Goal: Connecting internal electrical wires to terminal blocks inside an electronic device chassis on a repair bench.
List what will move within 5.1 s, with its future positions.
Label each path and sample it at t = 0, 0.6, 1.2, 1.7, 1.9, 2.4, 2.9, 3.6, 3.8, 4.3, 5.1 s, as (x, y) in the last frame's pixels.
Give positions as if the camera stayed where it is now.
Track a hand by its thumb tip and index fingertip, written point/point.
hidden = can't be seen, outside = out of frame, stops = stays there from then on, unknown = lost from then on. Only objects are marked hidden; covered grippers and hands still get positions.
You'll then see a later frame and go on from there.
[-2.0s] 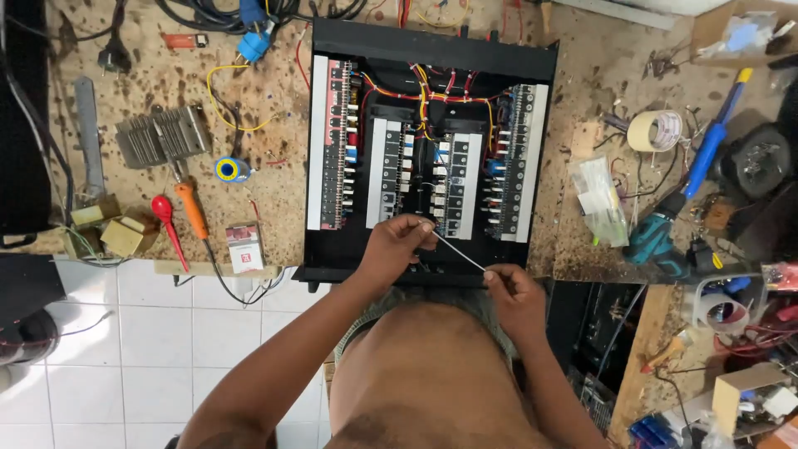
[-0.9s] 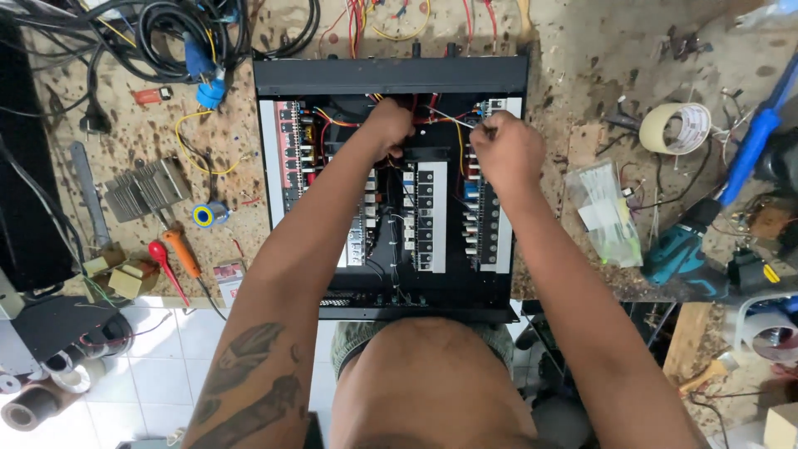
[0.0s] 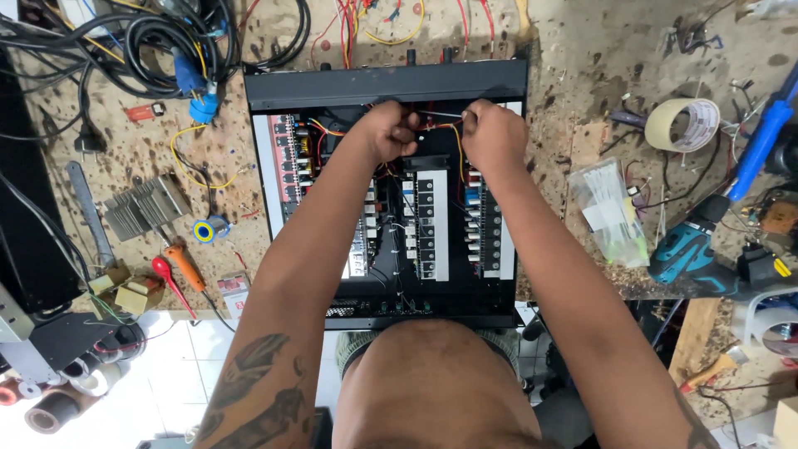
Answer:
white zip tie: (441, 115) (442, 109) (420, 112) (406, 121) (415, 122) (414, 121) (415, 118) (414, 121) (415, 120) (395, 113) (395, 163)
left hand: (406, 114)/(416, 114) (393, 117)/(407, 108) (398, 119)/(398, 122) (398, 120)/(399, 116) (407, 121)/(410, 118) (409, 126)/(413, 119) (407, 125)/(413, 119) (409, 128)/(413, 121) (407, 125)/(412, 120) (383, 119)/(388, 115) (350, 148)/(363, 147)
right hand: (469, 114)/(467, 121) (462, 113)/(466, 120) (434, 127)/(440, 130) (419, 124)/(420, 121) (422, 119)/(416, 115) (421, 119)/(416, 99) (421, 119)/(414, 97) (421, 119)/(414, 98) (425, 119)/(420, 98) (414, 119)/(405, 106) (428, 174)/(425, 162)

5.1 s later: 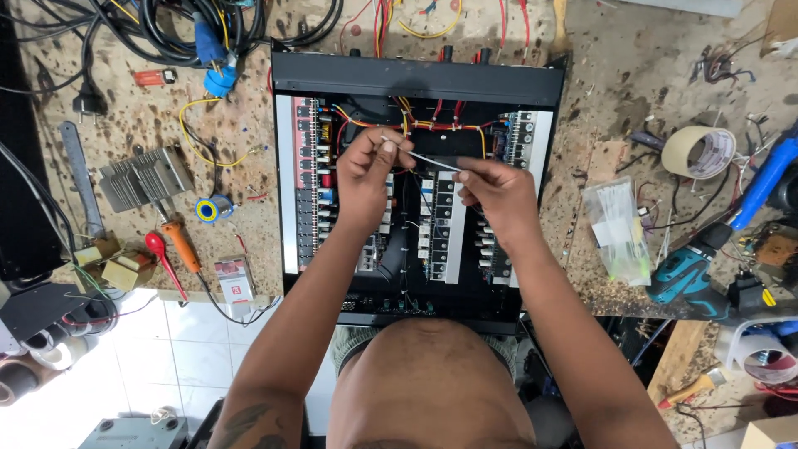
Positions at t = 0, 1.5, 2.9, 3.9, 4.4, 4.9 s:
white zip tie: (430, 161) (466, 115) (447, 115) (449, 118) (451, 121) (452, 112)
left hand: (389, 141)/(402, 141) (431, 114)/(443, 118) (441, 118)/(446, 110) (440, 121)/(444, 122) stops
right hand: (461, 176)/(458, 163) (496, 128)/(498, 124) (459, 122)/(458, 110) (456, 120)/(462, 106) (462, 122)/(468, 107) (464, 122)/(471, 110)

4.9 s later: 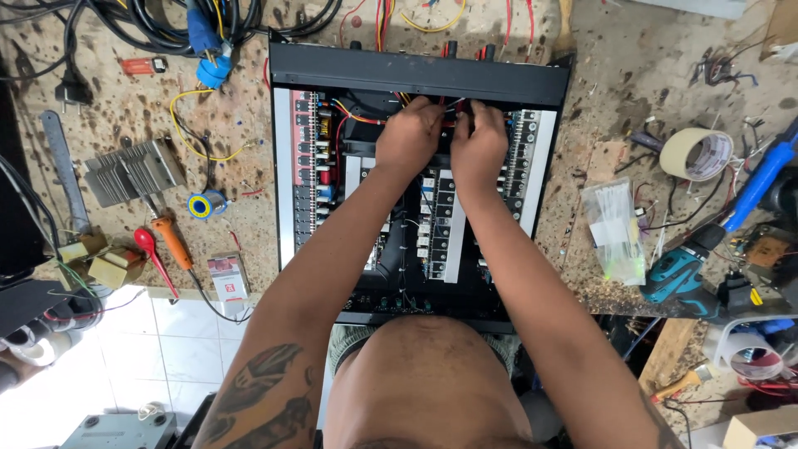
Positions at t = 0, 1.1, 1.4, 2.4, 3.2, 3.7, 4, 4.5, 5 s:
right hand: (466, 114)/(474, 103) (460, 106)/(458, 103) (454, 106)/(454, 103) (450, 105)/(453, 103) (452, 101)/(452, 98) (452, 104)/(447, 106) (460, 113)/(457, 114) (460, 130)/(460, 130) (461, 127)/(458, 128)

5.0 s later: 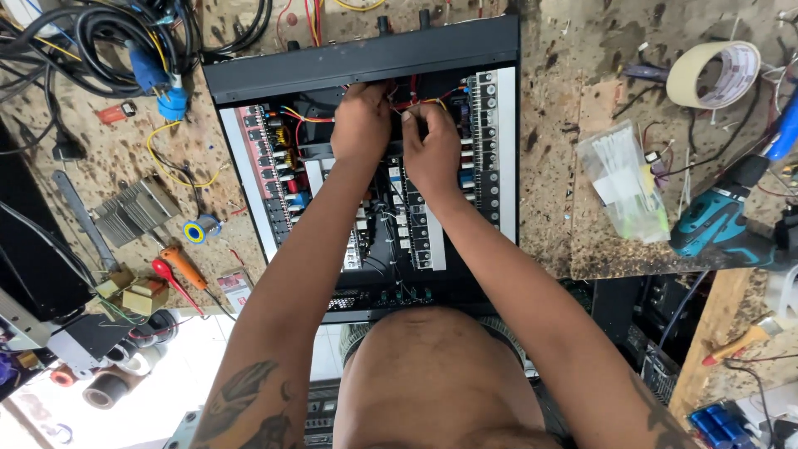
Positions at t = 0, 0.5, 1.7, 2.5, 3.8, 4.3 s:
white zip tie: (398, 106) (398, 102) (400, 95) (404, 102) (361, 92) (349, 95)
left hand: (379, 102)/(391, 89) (385, 98)/(385, 103) (394, 98)/(386, 104) (398, 101)/(389, 108) (386, 99)/(382, 101) (345, 226)/(348, 215)
right hand: (409, 116)/(408, 116) (413, 110)/(411, 111) (403, 99)/(407, 101) (416, 121)/(418, 113) (393, 100)/(375, 94) (634, 242)/(634, 245)

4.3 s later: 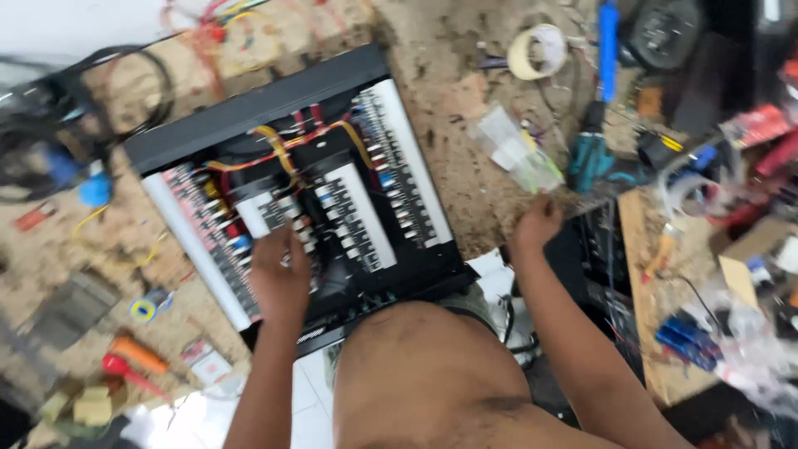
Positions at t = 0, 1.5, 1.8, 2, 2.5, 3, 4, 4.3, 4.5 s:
clear plastic bag of zip ties: (515, 150) (526, 141) (578, 181) (583, 199) (577, 215) (585, 216) (575, 221) stops
left hand: (292, 235)/(291, 223) (518, 248)/(500, 225) (609, 201)/(576, 182) (595, 216)/(594, 223) (594, 235)/(581, 250) (589, 237)/(588, 234) (603, 257)/(584, 257) (611, 263)/(592, 254) (612, 264)/(592, 260)
right hand: (546, 191)/(549, 196) (554, 153)/(558, 164) (607, 176)/(598, 173) (601, 208)/(600, 192) (587, 213)/(589, 208) (605, 223)/(605, 218) (642, 221)/(616, 221) (630, 240)/(624, 238) (628, 242)/(629, 238)

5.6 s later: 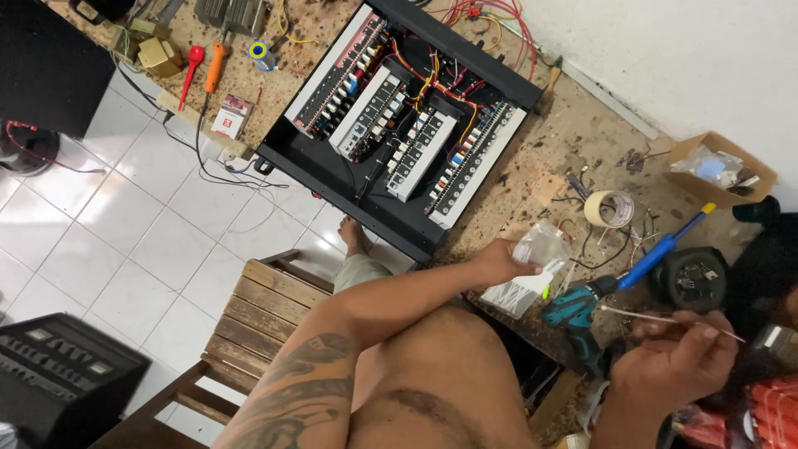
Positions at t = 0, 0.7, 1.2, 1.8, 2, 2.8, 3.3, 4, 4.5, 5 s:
clear plastic bag of zip ties: (529, 268) (544, 241) stops
white zip tie: (667, 321) (538, 281) (429, 199) (445, 153) (453, 147) (500, 94) (491, 91) (499, 89) (489, 95) (485, 91)
left hand: (542, 272)/(537, 263) (539, 283)/(542, 283) (415, 170)/(421, 177) (433, 115)/(443, 122) (447, 105)/(456, 115) (464, 99)/(454, 105) (462, 104)/(453, 107) (464, 103)/(453, 104) (461, 106)/(447, 109) (455, 108)/(461, 114)
right hand: (707, 324)/(706, 317) (542, 287)/(559, 275) (446, 227)/(451, 227) (461, 188)/(466, 193) (467, 183)/(463, 182) (520, 117)/(517, 107) (507, 108)/(506, 100) (514, 103)/(513, 93) (501, 108)/(499, 101) (498, 105)/(496, 100)

